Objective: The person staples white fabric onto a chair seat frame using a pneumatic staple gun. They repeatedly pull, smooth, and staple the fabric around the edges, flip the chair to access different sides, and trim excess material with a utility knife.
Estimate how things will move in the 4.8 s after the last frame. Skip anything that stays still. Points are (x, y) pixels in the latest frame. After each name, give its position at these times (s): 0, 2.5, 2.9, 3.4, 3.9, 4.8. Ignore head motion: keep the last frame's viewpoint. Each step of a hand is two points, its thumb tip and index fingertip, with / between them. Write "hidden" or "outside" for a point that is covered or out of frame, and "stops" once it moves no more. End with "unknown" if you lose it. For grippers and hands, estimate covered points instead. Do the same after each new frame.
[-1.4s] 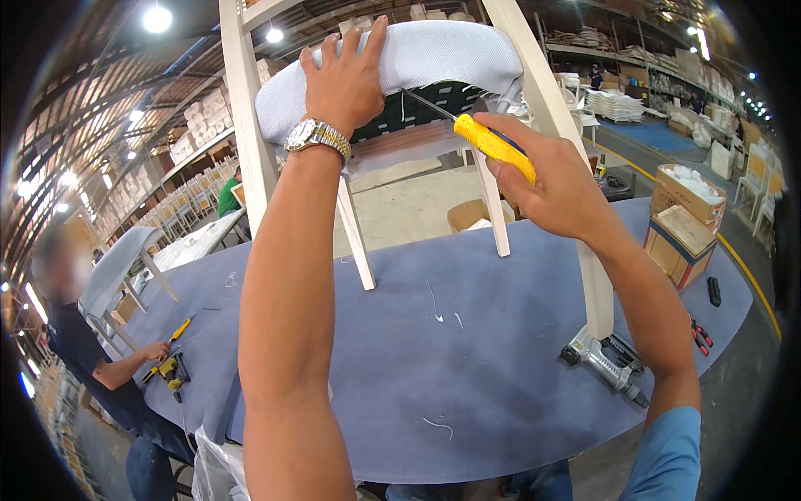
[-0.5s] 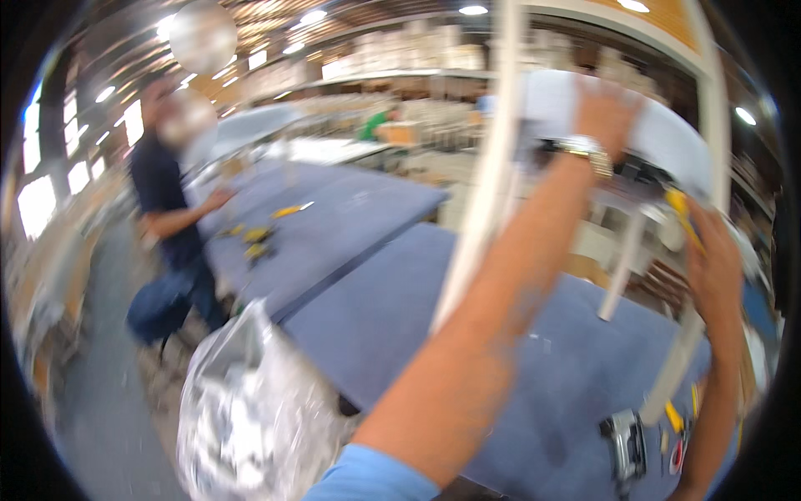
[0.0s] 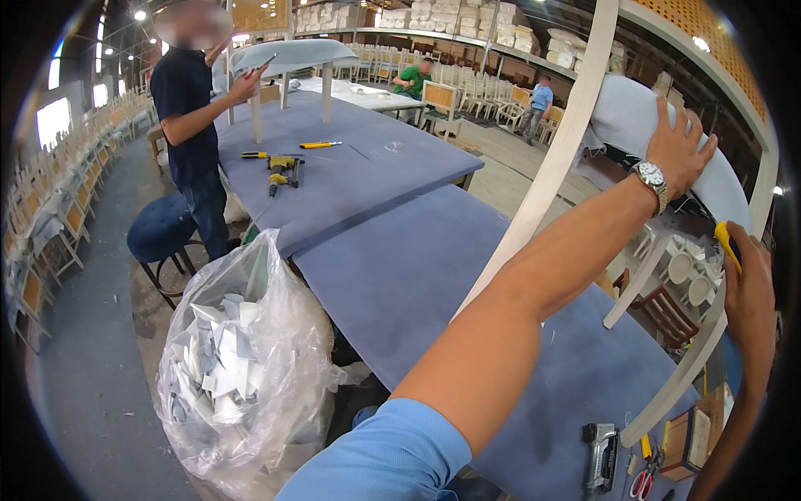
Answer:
white wooden chair with cane back and fabric seat: (663, 169) (687, 189) (674, 171) (677, 177) (670, 177) (665, 264)
yellow-handled screwdriver: (725, 238) hidden (713, 198) (710, 209) (718, 215) (633, 467)
left hand: (698, 161)/(712, 136) (689, 201)/(714, 147) (663, 171)/(704, 132) (661, 176)/(701, 133) (659, 153)/(708, 137) (612, 244)/(674, 237)

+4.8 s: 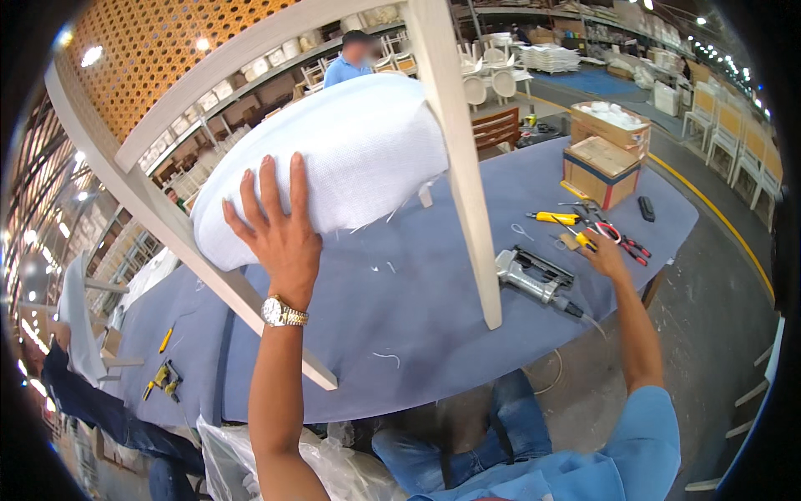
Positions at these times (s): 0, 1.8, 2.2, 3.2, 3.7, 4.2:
white wooden chair with cane back and fabric seat: (328, 169) (238, 110) (268, 101) (269, 183) (284, 209) (289, 210)
yellow-handled screwdriver: (579, 238) hidden hidden hidden (571, 222) (571, 222)
left hand: (289, 210)/(295, 159) (121, 144)/(115, 137) (133, 112)/(132, 129) (188, 196)/(189, 207) (194, 199)/(183, 197) (323, 110)/(324, 111)
right hand: (582, 249)/(585, 231) (434, 9)/(438, 7) outside/(369, 6) (330, 75)/(344, 70) (339, 106)/(347, 102) (327, 116)/(337, 109)

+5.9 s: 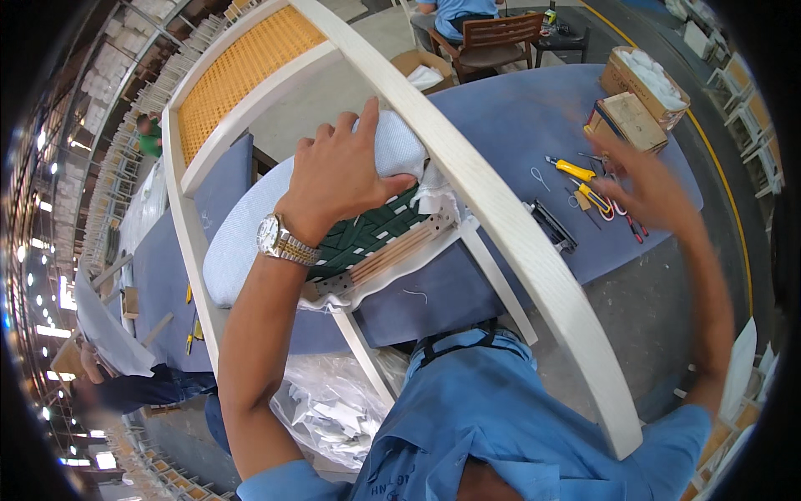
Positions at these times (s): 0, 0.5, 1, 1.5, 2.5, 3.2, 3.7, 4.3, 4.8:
white wooden chair with cane back and fabric seat: (332, 213) (326, 203) (332, 208) (329, 195) (336, 188) (334, 184) (341, 189) (329, 179) (333, 183)
silver pneumatic staple gun: (551, 228) (538, 229) (494, 273) (432, 221) (423, 217) (457, 212) (419, 223) (390, 251) (449, 227)
left hand: (413, 180)/(375, 98) (405, 172)/(368, 94) (408, 175)/(374, 97) (390, 175)/(375, 98) (361, 174)/(376, 109) (406, 106)/(397, 101) (396, 175)/(384, 98) (357, 187)/(386, 99) (356, 218)/(395, 136)
right hand: (596, 183)/(587, 135) (523, 240)/(534, 214) (494, 291)/(512, 253) (423, 257)/(440, 219) (420, 251)/(443, 207) (432, 229)/(440, 214) (415, 243)/(445, 199) (393, 279)/(411, 218) (416, 256)/(444, 214)

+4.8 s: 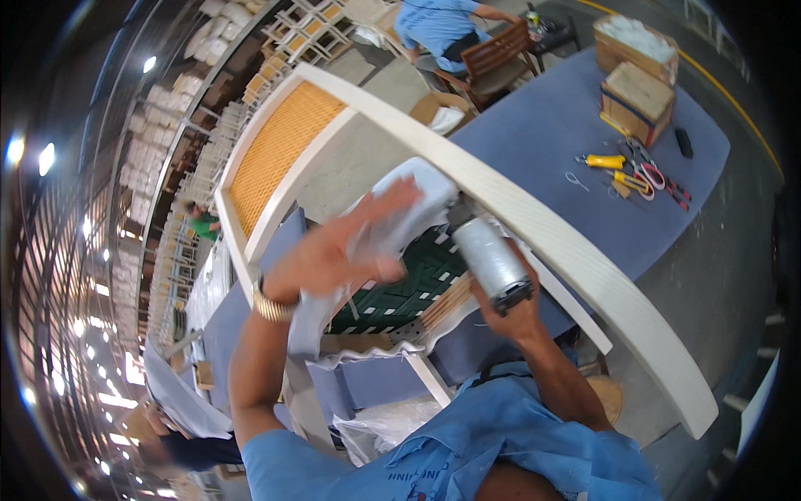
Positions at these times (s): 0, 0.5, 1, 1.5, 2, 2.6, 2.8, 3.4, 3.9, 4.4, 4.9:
white wooden chair with cane back and fabric seat: (369, 244) (367, 251) (372, 264) (376, 261) (359, 268) (377, 271) (377, 267) (377, 266) (368, 265) (366, 278) (372, 273)
silver pneumatic staple gun: (488, 257) (481, 258) (479, 270) (449, 301) (487, 281) (484, 276) (477, 281) (434, 327) (443, 320) (467, 297) (464, 315)
left hand: (396, 269)/(410, 190) (395, 191)/(399, 170) (415, 250)/(382, 179) (395, 260)/(385, 181) (336, 235)/(361, 186) (394, 252)/(371, 189) (398, 267)/(367, 193) (375, 279)/(369, 195) (380, 305)/(387, 222) (362, 239)/(365, 206) (383, 295)/(350, 218)
right hand: (464, 291)/(478, 246) (468, 278)/(473, 247) (461, 307)/(466, 269) (442, 326)/(441, 290) (460, 306)/(470, 271) (463, 301)/(468, 266) (456, 310)/(466, 267) (422, 342)/(426, 303) (423, 347)/(429, 300) (436, 322)/(440, 301) (431, 335)/(438, 302)

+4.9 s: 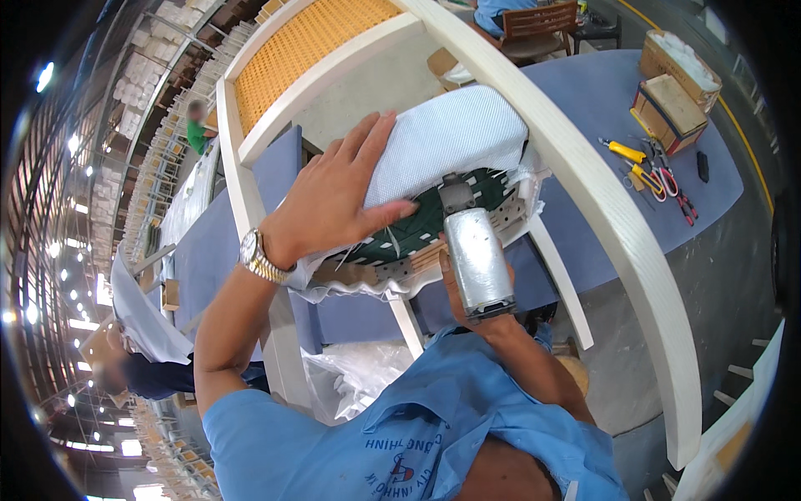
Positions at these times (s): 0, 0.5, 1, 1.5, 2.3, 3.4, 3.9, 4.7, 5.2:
white wooden chair with cane back and fabric seat: (400, 175) (402, 171) (401, 170) (391, 153) (467, 163) (380, 161) (371, 180) (376, 172) (360, 203)
silver pneumatic staple gun: (476, 254) (429, 278) (417, 283) (459, 265) (629, 286) (592, 212) stops
left hand: (403, 206)/(387, 111) (368, 209)/(389, 113) (369, 209)/(393, 112) (386, 333)/(415, 211) (368, 190)/(379, 101) (406, 195)/(346, 141) (410, 191)/(347, 146) (342, 220)/(292, 186) (343, 220)/(298, 191)
right hand: (438, 268)/(456, 231) (402, 316)/(427, 242) (400, 321)/(415, 245) (459, 294)/(465, 260) (599, 296)/(602, 282) outside/(340, 29) (354, 78)/(356, 82) (379, 136)/(375, 116) (445, 190)/(363, 134)

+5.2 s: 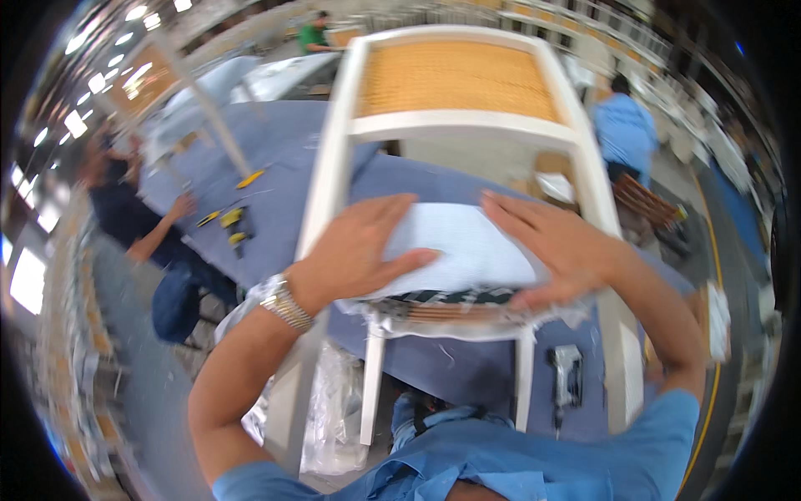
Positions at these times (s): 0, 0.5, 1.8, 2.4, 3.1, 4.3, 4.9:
white wooden chair with cane back and fabric seat: (451, 257) (437, 251) (453, 260) (455, 247) (472, 250) (429, 314) (469, 266)
silver pneumatic staple gun: (566, 376) (566, 376) (566, 376) (566, 376) (565, 373) (494, 395) (473, 362)
left hand: (429, 258)/(409, 198) (442, 252)/(419, 199) (531, 267)/(517, 217) (518, 284)/(518, 201) (413, 161)/(389, 112) (351, 408)/(374, 385) (414, 311)/(456, 239)
right hand: (515, 303)/(495, 209) (527, 283)/(489, 194) (566, 306)/(540, 206) (560, 292)/(543, 215) (554, 391)/(572, 378) (474, 395)/(488, 380) (441, 370)/(455, 360)

